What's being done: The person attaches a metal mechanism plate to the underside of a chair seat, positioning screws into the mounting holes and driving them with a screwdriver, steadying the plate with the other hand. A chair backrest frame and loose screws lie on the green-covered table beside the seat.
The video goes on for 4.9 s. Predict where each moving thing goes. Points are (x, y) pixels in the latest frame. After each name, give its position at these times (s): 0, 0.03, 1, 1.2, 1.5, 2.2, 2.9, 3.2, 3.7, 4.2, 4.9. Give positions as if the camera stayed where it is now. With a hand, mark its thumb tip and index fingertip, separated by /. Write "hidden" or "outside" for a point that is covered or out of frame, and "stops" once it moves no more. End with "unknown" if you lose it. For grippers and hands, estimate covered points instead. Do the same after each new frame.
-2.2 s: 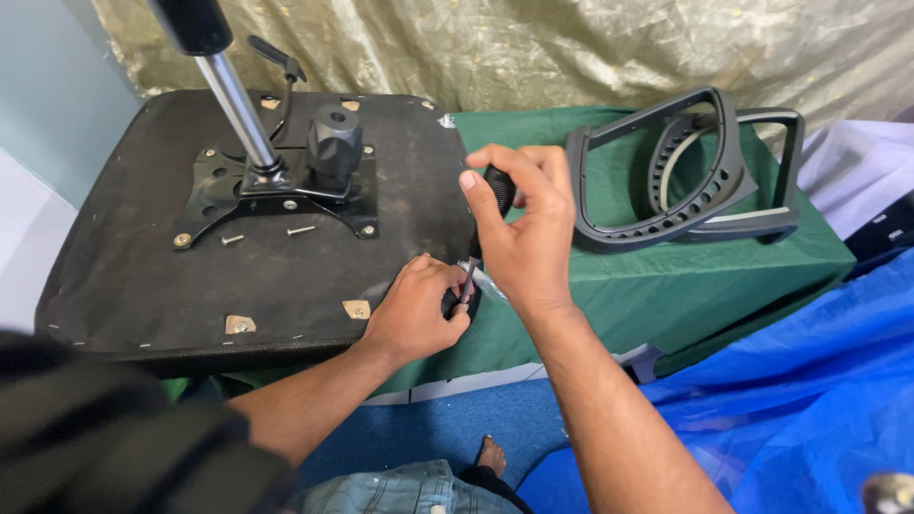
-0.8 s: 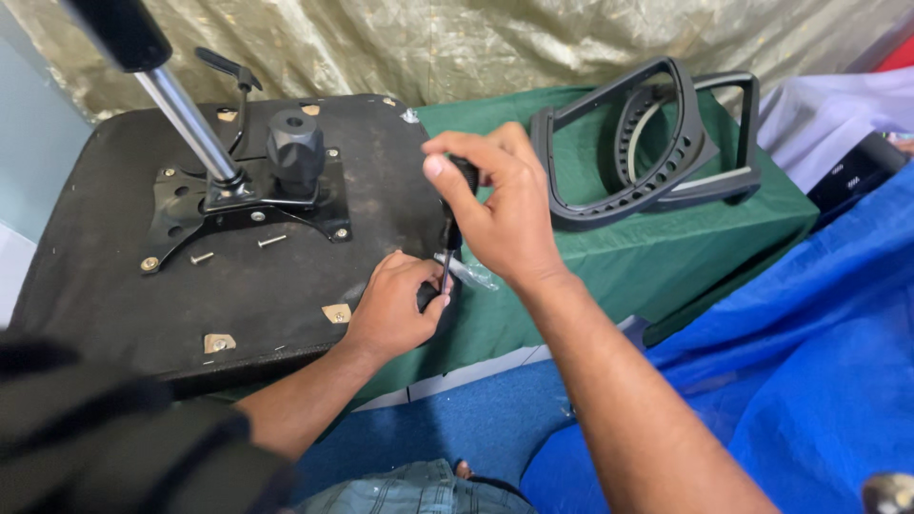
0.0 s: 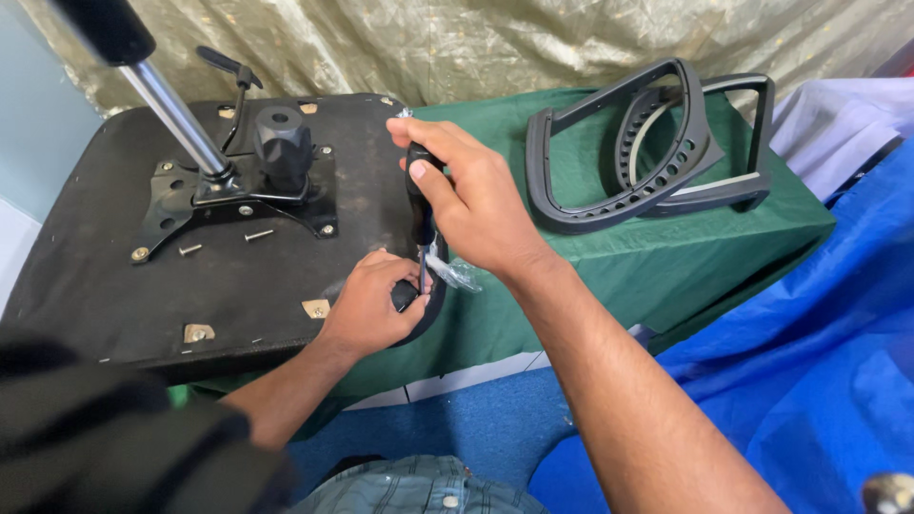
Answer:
black-handled screwdriver: (421, 217) (423, 217) (424, 217) (433, 226) (426, 238) (410, 217) (297, 263) (292, 269) (293, 261) (313, 255) (283, 247)
left hand: (423, 299)/(421, 287) (423, 299)/(422, 286) (369, 317)/(387, 260) (345, 314)/(365, 264) (322, 307)/(344, 264) (334, 316)/(340, 304) (329, 310)/(337, 297) (331, 309)/(339, 296) (333, 309)/(339, 296) (336, 316)/(340, 304) (335, 312)/(336, 304)
right hand: (415, 167)/(391, 120) (417, 169)/(394, 125) (415, 166)/(424, 132) (426, 169)/(436, 139) (409, 211)/(410, 154) (394, 179)/(405, 125) (276, 239)/(269, 178) (268, 237)/(257, 178) (273, 231)/(264, 169) (288, 216)/(291, 173) (259, 203)/(272, 166)

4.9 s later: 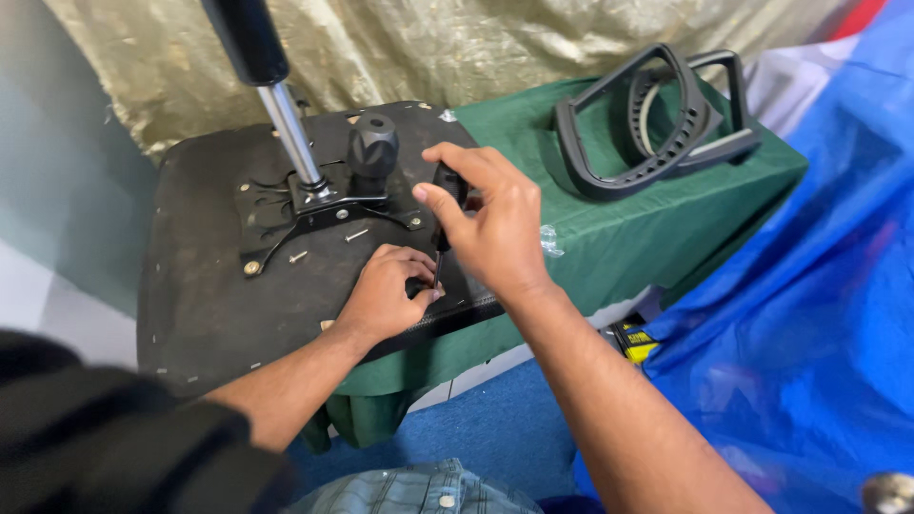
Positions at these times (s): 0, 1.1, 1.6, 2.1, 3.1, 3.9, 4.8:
black-handled screwdriver: (444, 226) (417, 227) (431, 228) (438, 231) (426, 220) (432, 221) (436, 207)
left hand: (434, 295)/(434, 288) (432, 291)/(430, 284) (432, 292)/(435, 287) (430, 292)/(431, 286) (432, 293)/(432, 284) (431, 295)/(435, 289) (462, 229)/(459, 202)
right hand: (423, 190)/(433, 156) (405, 204)/(387, 153) (423, 203)/(417, 171) (422, 199)/(436, 156) (396, 205)/(409, 168) (408, 188)/(435, 152) (404, 187)/(411, 147)

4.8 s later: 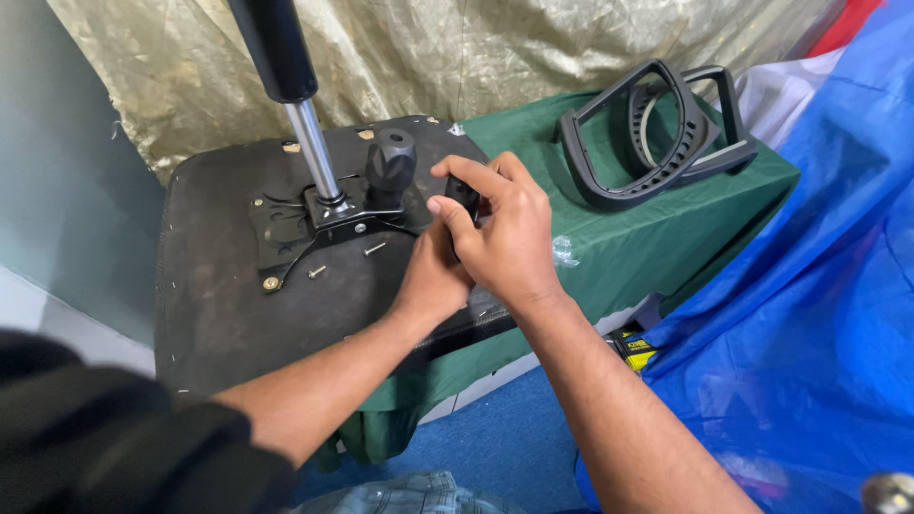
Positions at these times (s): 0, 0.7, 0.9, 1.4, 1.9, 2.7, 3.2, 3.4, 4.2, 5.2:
black-handled screwdriver: (460, 226) (458, 245) (451, 249) (461, 241) (466, 234) (446, 235) (459, 233) (453, 242) (454, 244) (438, 239)
left hand: (481, 246)/(475, 222) (483, 248)/(469, 234) (483, 256)/(472, 255) (481, 247)/(477, 245) (493, 253)/(466, 234) (472, 238)/(464, 238) (486, 254)/(465, 227) (480, 249)/(477, 247) (486, 257)/(480, 253) (367, 322)/(388, 295)
right hand: (436, 207)/(443, 170) (454, 218)/(446, 177) (446, 231)/(435, 185) (454, 218)/(457, 171) (451, 215)/(464, 171) (440, 220)/(444, 167) (443, 213)/(463, 165) (443, 223)/(438, 174) (445, 225)/(443, 175) (440, 192)/(462, 146)

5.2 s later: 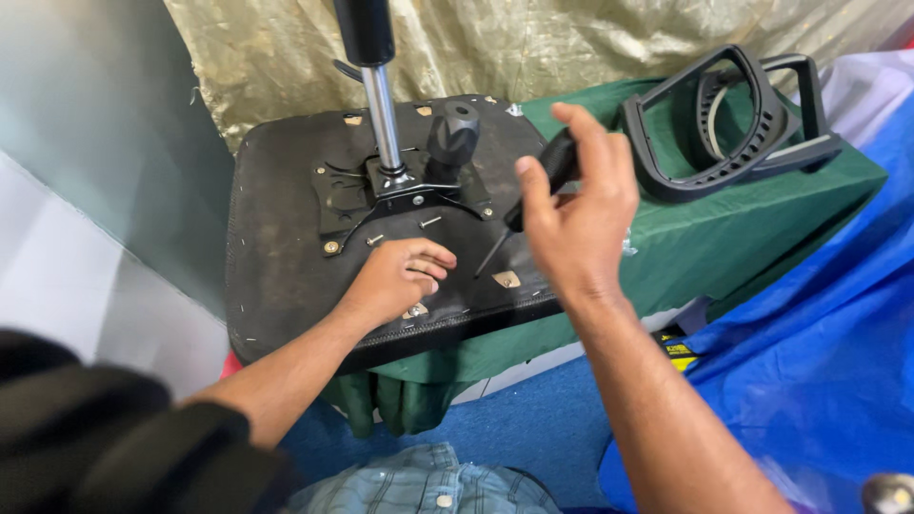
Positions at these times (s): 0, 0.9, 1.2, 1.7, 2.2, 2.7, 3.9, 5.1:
black-handled screwdriver: (523, 207) (443, 231) (440, 234) (432, 242) (418, 251) (416, 257) (422, 241) (411, 248)
left hand: (427, 288)/(449, 265) (420, 307)/(433, 294) (421, 308)/(432, 287) (421, 317)/(433, 291) (419, 314)/(428, 290) (418, 314)/(427, 297) (416, 315)/(428, 302) (424, 317)/(422, 297)
right hand: (528, 160)/(561, 112) (430, 199)/(438, 140) (430, 198)/(430, 137) (396, 222)/(420, 177) (420, 219)/(408, 174) (428, 221)/(415, 175) (437, 198)/(428, 150) (397, 205)/(400, 176)

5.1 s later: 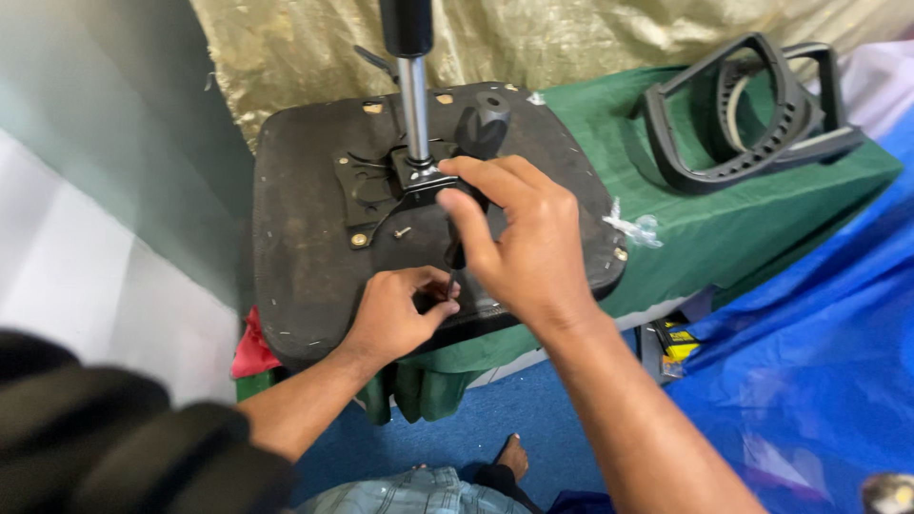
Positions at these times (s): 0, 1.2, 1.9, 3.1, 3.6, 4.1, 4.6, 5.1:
right hand: (447, 196)/(450, 166) (438, 209)/(456, 167) (440, 207)/(463, 172) (456, 201)/(464, 164) (466, 200)/(450, 153) (461, 200)/(447, 151) (434, 210)/(445, 164) (439, 201)/(456, 161)

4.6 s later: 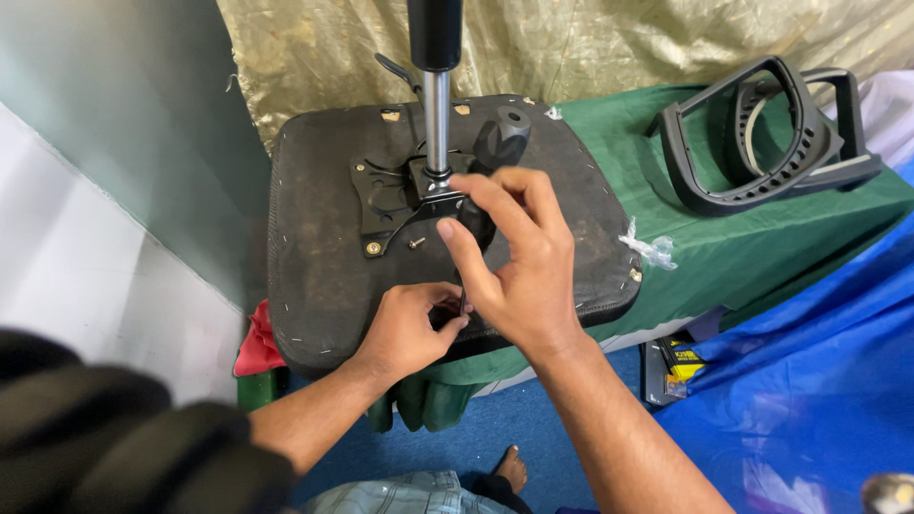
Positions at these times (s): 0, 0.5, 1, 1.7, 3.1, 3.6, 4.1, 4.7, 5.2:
black-handled screwdriver: (471, 246) (479, 247) (478, 249) (474, 248) (472, 247) (478, 248) (491, 242) (495, 246) (488, 255)
right hand: (449, 225)/(463, 180) (454, 215)/(473, 177) (479, 209)/(479, 164) (460, 220)/(459, 175) (447, 228)/(456, 191) (487, 215)/(479, 165) (514, 213)/(501, 161) (523, 215)/(509, 165) (485, 210)/(493, 176)

